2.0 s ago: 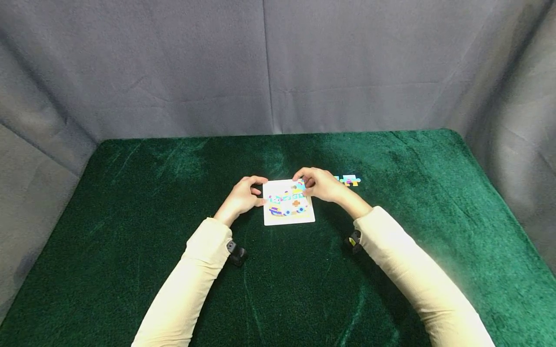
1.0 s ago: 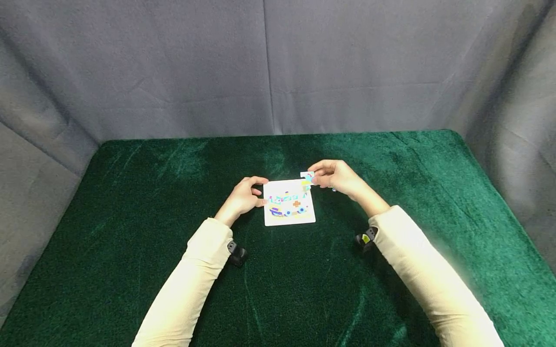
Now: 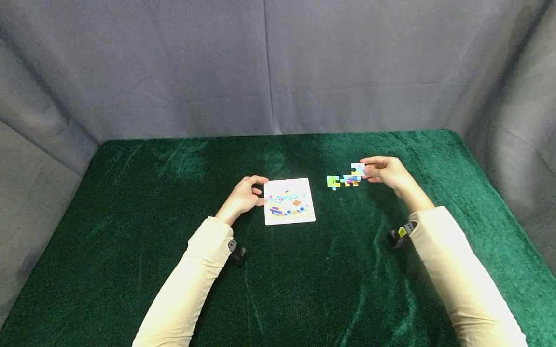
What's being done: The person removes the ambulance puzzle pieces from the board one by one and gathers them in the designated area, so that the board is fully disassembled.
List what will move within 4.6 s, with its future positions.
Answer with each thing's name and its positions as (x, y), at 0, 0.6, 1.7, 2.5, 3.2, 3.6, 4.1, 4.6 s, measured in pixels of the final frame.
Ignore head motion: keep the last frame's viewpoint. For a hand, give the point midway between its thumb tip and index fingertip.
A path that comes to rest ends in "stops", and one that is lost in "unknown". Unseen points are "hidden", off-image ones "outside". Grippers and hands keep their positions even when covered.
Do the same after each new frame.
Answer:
light blue and yellow corner puzzle piece: (358, 171) (371, 172) (371, 179) stops
right hand: (357, 166) (370, 168) (371, 174) (325, 177) (283, 194) (280, 198) stops

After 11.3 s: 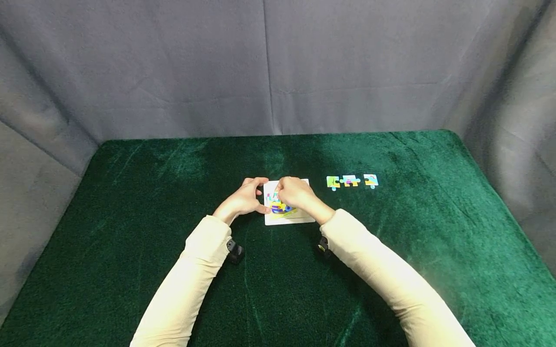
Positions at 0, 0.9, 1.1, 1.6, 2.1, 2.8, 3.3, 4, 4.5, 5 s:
blue edge puzzle piece with ambulance windshield: (275, 199) (276, 194) (275, 194) (283, 195) (286, 204) (308, 192) (334, 197) (337, 201) stops
right hand: (282, 194) (282, 194) (282, 194) (288, 193) (292, 200) (311, 188) (336, 191) (340, 194) (339, 190) (308, 188)

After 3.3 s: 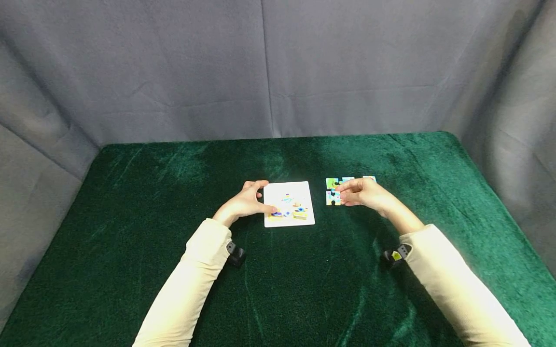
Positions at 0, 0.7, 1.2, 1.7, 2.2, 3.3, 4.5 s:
right hand: (336, 193) (340, 195) (339, 192) (307, 190) (288, 203) (290, 199) (290, 198)

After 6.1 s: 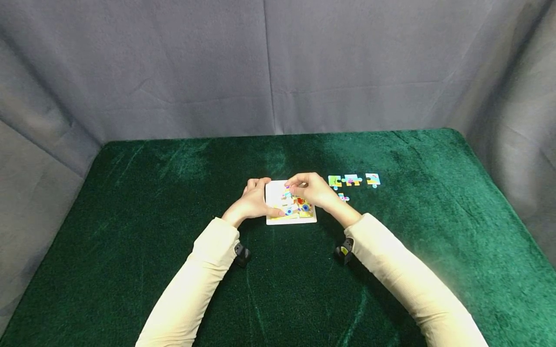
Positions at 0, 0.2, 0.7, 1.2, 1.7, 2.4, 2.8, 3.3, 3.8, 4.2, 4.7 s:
four-tabbed center puzzle piece: (288, 196) (288, 194) (287, 192) (303, 185) (327, 183) (356, 191) (360, 194) stops
right hand: (289, 187) (289, 186) (290, 183) (304, 177) (327, 174) (352, 184) (356, 187) (357, 189) (361, 188) (349, 183) (312, 193)

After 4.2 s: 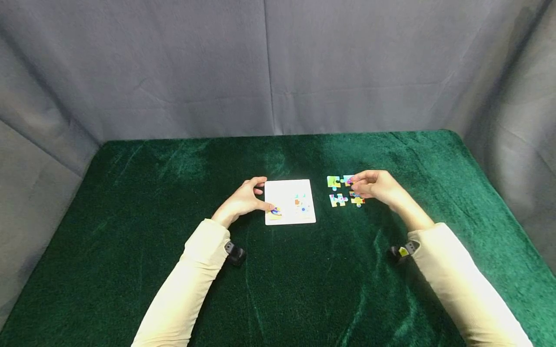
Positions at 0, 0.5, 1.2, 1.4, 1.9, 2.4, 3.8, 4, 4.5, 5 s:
edge puzzle piece with orange-red cross: (300, 200) (300, 200) (301, 199) (302, 198) (301, 198) (301, 198) (324, 187) (334, 187) (354, 185) (369, 189)
right hand: (348, 184) (311, 194) (303, 196) (302, 195) (302, 196) (301, 195) (325, 183) (336, 182) (355, 180) (369, 184)

